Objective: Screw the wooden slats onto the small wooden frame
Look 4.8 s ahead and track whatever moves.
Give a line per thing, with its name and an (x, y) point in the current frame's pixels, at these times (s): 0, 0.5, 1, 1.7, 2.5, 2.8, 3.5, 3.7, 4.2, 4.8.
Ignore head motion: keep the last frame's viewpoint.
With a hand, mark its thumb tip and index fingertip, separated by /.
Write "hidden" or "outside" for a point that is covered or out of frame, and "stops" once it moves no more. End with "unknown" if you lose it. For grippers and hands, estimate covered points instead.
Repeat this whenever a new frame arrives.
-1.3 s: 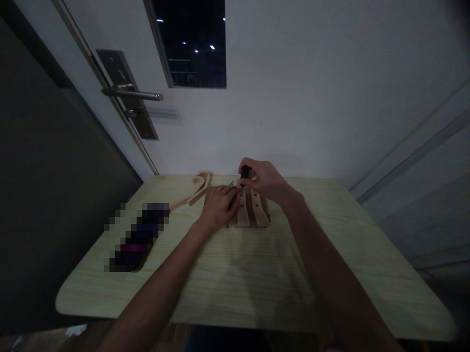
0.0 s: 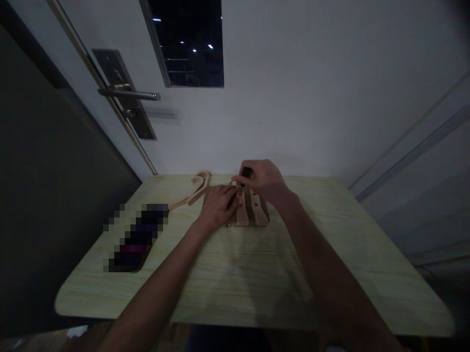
right hand: (232, 177)/(242, 179) (244, 169)/(236, 167) (232, 169)/(244, 171) (239, 174)/(237, 169) (249, 173)/(233, 168) (238, 175)/(240, 171) (245, 175)/(229, 168) (243, 175)/(230, 169) (235, 175)/(242, 171) (241, 171)/(235, 165)

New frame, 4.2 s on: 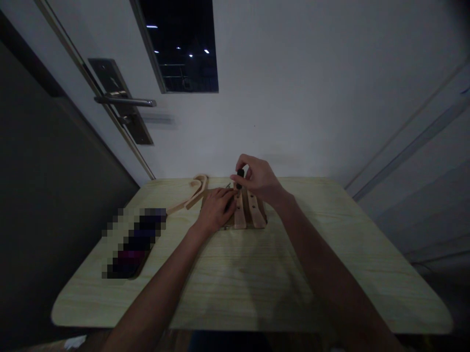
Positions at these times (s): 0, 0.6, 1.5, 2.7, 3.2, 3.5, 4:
right hand: (232, 178)/(238, 174) (237, 174)/(231, 168) (242, 180)/(229, 172) (237, 179)/(231, 173) (238, 179)/(229, 172) (242, 176)/(226, 167) (230, 179)/(241, 173)

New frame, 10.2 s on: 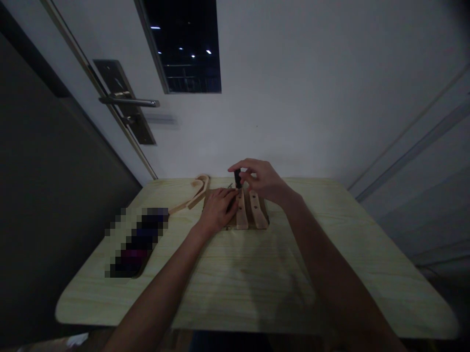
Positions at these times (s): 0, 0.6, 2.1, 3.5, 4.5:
right hand: (241, 175)/(229, 174) (229, 179)/(243, 174) (235, 178)/(240, 174) (226, 182)/(242, 178) (239, 177)/(233, 172)

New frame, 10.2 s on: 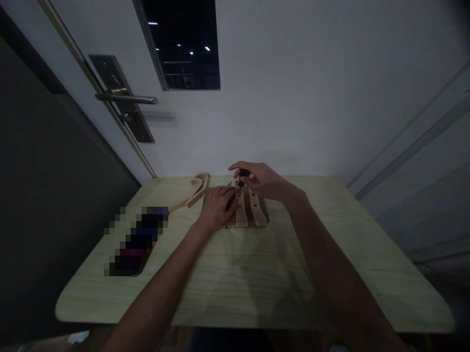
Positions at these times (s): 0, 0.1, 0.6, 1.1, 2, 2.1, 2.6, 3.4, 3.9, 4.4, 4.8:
right hand: (243, 180)/(229, 174) (240, 179)/(233, 174) (231, 177)/(236, 172) (237, 175)/(235, 172) (240, 176)/(228, 172) (238, 176)/(232, 171) (233, 176)/(235, 173) (233, 174)/(250, 174) (240, 174)/(231, 171) (232, 176)/(246, 174) (239, 177)/(230, 172)

